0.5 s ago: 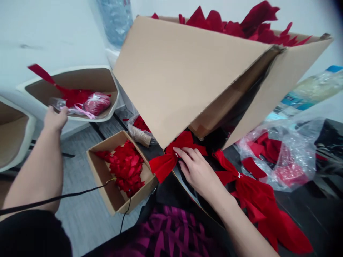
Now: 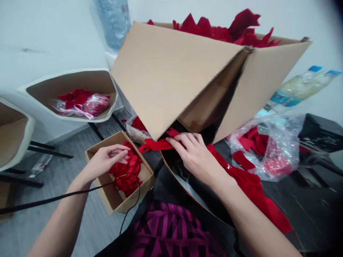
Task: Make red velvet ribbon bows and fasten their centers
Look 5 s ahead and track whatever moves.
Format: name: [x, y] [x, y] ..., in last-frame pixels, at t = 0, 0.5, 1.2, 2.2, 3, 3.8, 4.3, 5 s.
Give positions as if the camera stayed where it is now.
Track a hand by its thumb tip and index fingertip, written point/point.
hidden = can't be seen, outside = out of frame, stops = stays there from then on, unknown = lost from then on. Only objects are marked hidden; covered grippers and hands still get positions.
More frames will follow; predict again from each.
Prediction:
red velvet bow: [163, 143] [181, 159] [234, 168] [274, 188] [256, 160] [288, 123] [278, 102] [267, 169]
long red velvet ribbon strip: hidden hidden hidden [292, 207] [292, 207] [340, 202] outside outside
left hand: [129, 152]/[130, 151] [168, 166]/[174, 165] [198, 143]/[195, 137] [270, 204]/[259, 194] [247, 154]/[245, 151] [248, 114]/[285, 109] [255, 91]/[284, 86] [272, 166]/[269, 156]
right hand: [182, 148]/[167, 138] [193, 158]/[186, 150] [231, 160]/[219, 158] [250, 151]/[248, 141] [283, 169]/[277, 163] [329, 166]/[334, 163] outside/[339, 162] outside

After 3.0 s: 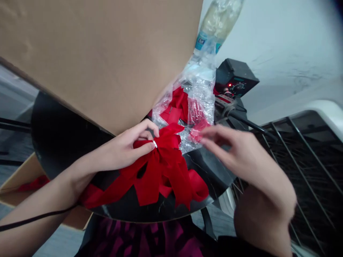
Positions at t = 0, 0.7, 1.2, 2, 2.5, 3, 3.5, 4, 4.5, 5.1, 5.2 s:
red velvet bow: [158, 153] [91, 109] hidden [152, 170] [137, 174] [148, 157] [192, 163] [244, 161] [167, 170] stops
red velvet bow: [173, 156] [173, 156] [173, 156] [173, 156] [173, 156] [173, 156] [173, 156] [140, 160] [102, 189] stops
long red velvet ribbon strip: [198, 187] [216, 193] [226, 177] [322, 253] outside hidden hidden hidden hidden hidden hidden
short red velvet center band: hidden hidden hidden hidden hidden hidden hidden hidden [172, 120] [171, 134] [171, 134]
right hand: [196, 142]/[193, 136] [215, 143]/[220, 137] [227, 146]/[226, 130] unknown

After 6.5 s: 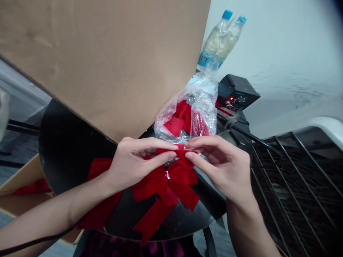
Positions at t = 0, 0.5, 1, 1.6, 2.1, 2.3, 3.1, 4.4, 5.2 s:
red velvet bow: [167, 178] [169, 179] [172, 174] [171, 164] [179, 168] [179, 168] [177, 162] [179, 166] [177, 167]
short red velvet center band: [181, 151] [215, 169] [196, 192] [226, 174] [177, 169] [180, 171] [177, 162] [179, 167] [178, 169]
left hand: [173, 157]/[178, 148] [173, 181]/[173, 167] [179, 186]/[174, 154] [179, 170]/[169, 152] [179, 183]/[172, 164] [179, 172]/[164, 165] [176, 161]/[166, 154] [176, 168]/[161, 164] [176, 173]/[173, 169]
right hand: [186, 157]/[188, 145] [206, 171]/[205, 169] [198, 197]/[200, 199] [225, 178]/[222, 178] [176, 179]/[179, 180] [177, 180]/[180, 178] [181, 169]/[186, 170] [183, 173]/[190, 177] [183, 172]/[193, 177]

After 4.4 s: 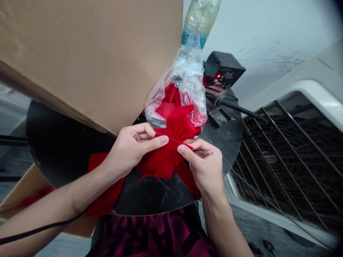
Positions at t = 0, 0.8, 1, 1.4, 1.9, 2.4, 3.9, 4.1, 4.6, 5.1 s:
red velvet bow: [173, 143] [171, 144] [173, 144] [175, 141] [166, 149] [168, 146] [167, 154] [167, 155] [163, 161] [163, 162]
short red velvet center band: [173, 143] [172, 145] [174, 147] [175, 149] [166, 150] [165, 144] [167, 154] [167, 155] [164, 157] [167, 158]
left hand: [170, 144]/[155, 143] [170, 148]/[167, 146] [169, 156]/[165, 139] [170, 151]/[160, 131] [170, 150]/[161, 150] [169, 141]/[156, 129] [170, 153]/[157, 137] [169, 156]/[157, 138] [166, 164]/[158, 140] [168, 167]/[162, 140]
right hand: [177, 147]/[184, 151] [177, 147]/[186, 150] [175, 147]/[182, 148] [180, 150]/[185, 151] [179, 177]/[173, 166] [199, 196]/[192, 204] [182, 159]/[170, 157] [179, 160]/[170, 157] [169, 158]/[166, 155] [168, 157]/[164, 155]

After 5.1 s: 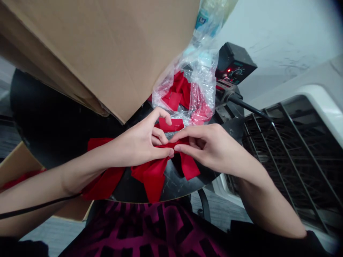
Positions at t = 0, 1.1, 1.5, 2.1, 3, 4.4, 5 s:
red velvet bow: [169, 151] [171, 123] [170, 122] [165, 109] [176, 126] [169, 137] [168, 138]
short red velvet center band: [173, 148] [169, 125] [168, 124] [164, 110] [175, 127] hidden hidden
black soldering iron: [245, 106] [245, 106] [245, 106] [245, 106] [245, 106] hidden [221, 163]
left hand: [174, 156]/[169, 129] [173, 130]/[162, 110] [173, 126]/[161, 109] [167, 110]/[151, 96] [174, 127]/[176, 124] [168, 138]/[175, 133] [166, 140]/[174, 135]
right hand: [175, 147]/[170, 145] [199, 141]/[201, 129] [172, 139]/[167, 133] [186, 176]/[185, 178] [175, 132]/[175, 132] unknown

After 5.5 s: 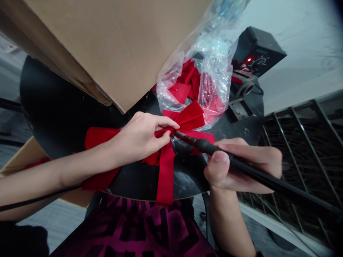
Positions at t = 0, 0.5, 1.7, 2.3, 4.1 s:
black soldering iron: [230, 161] [226, 160] hidden [218, 161] [320, 122]
right hand: [216, 146]/[212, 149] [206, 147]/[209, 147] unknown

